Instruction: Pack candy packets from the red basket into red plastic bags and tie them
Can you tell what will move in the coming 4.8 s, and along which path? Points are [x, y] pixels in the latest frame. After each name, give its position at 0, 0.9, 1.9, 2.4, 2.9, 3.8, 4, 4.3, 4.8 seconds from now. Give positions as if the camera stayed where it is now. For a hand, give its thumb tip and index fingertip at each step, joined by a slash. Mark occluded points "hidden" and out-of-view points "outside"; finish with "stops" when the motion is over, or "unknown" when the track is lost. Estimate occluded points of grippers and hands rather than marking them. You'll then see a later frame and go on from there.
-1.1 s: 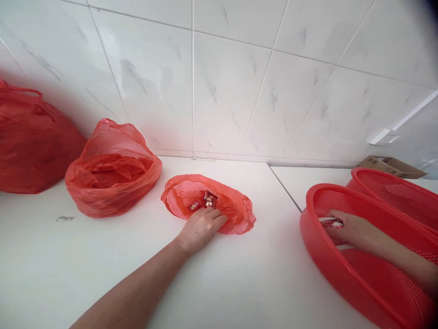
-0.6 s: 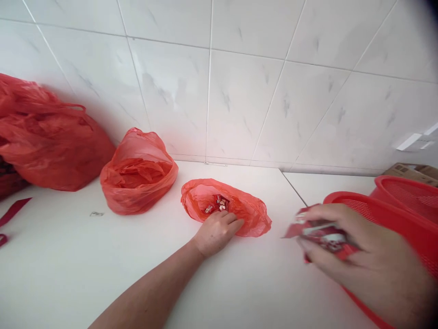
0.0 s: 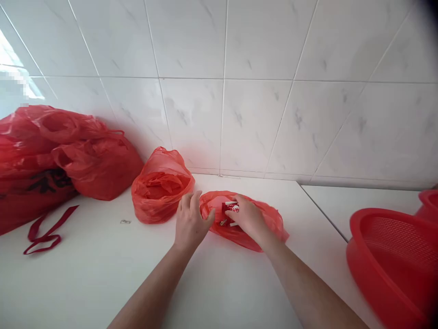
red plastic bag: [243, 222] [243, 206] [247, 203] [255, 197] [247, 209] [243, 217] [244, 221] [243, 226] [243, 227]
left hand: [210, 209]/[202, 193] [218, 173]/[215, 176] [224, 208]/[224, 204] [230, 185]/[230, 187] [238, 201]/[234, 190] [220, 195]/[229, 190] [231, 198]/[235, 194] [237, 205]/[229, 194] [231, 201]/[235, 197]
right hand: [229, 213]/[229, 205] [275, 191]/[277, 197] [267, 203]/[264, 199] [280, 199]/[275, 197] [260, 193]/[265, 182] [247, 191]/[240, 186] [237, 205]/[231, 191] [233, 202]/[235, 206] [238, 202]/[233, 200]

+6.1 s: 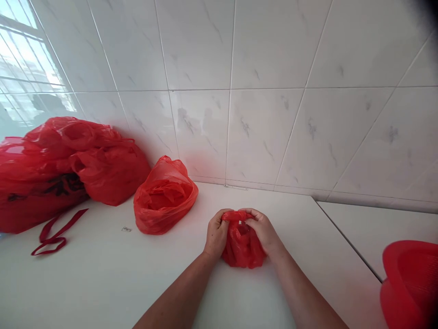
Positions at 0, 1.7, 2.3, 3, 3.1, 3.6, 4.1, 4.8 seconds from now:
red plastic bag: [242, 243] [236, 230] [239, 230] [239, 232] [238, 231] [237, 231] [238, 241] [245, 245]
left hand: [231, 216]/[235, 214] [237, 226]/[235, 227] [238, 223]/[232, 205] [214, 206]/[218, 212] [214, 206]/[217, 212] [214, 205]/[221, 213] [226, 210]/[226, 219] [243, 224]/[242, 215]
right hand: [244, 218]/[240, 212] [235, 224]/[236, 228] [239, 223]/[239, 212] [275, 210]/[277, 208] [277, 210]/[277, 207] [258, 219]/[253, 209] [239, 220]/[234, 226] [236, 222]/[234, 226]

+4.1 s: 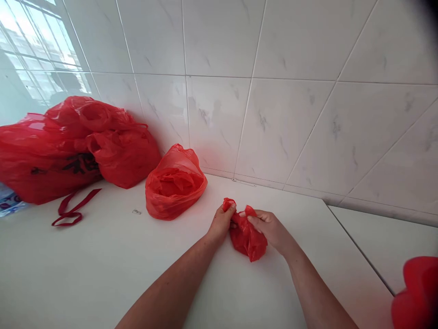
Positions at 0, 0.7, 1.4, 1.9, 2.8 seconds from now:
left hand: [236, 203]/[234, 212] [253, 219]/[253, 210] [245, 217]/[248, 215] [249, 220]/[253, 218] [246, 222]/[246, 226]

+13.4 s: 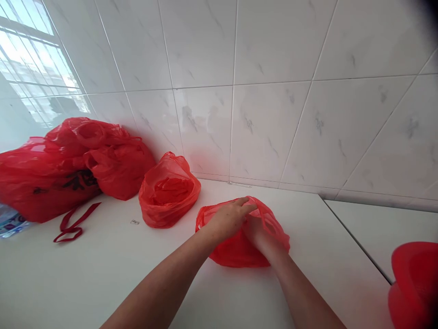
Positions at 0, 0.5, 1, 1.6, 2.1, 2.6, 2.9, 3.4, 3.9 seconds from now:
red plastic bag: [241, 238] [244, 233] [249, 239] [246, 238] [244, 239] [243, 248] [242, 233] [252, 239] [259, 247]
left hand: [242, 216]/[254, 211] [234, 220]/[246, 219] [240, 240]/[255, 237] [227, 237]/[232, 236] [222, 240]/[233, 232] [227, 277]/[219, 259] [222, 252]/[220, 252] [211, 258]/[211, 267] [236, 223]/[242, 224]
right hand: [246, 224]/[247, 223] [257, 216]/[250, 215] [263, 222]/[259, 225] [263, 233]/[262, 229] [261, 242]/[260, 236] [254, 237]/[251, 234] [252, 234]/[255, 237] unknown

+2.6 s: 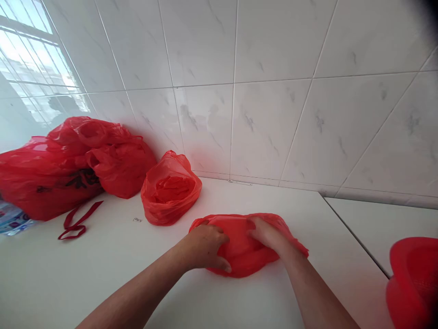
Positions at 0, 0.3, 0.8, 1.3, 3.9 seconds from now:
red plastic bag: [244, 244] [243, 229] [253, 236] [260, 243] [244, 230]
left hand: [229, 272]/[220, 255] [224, 248]/[221, 248] [212, 254]/[213, 263] [237, 220]/[242, 221] [249, 216]/[259, 208]

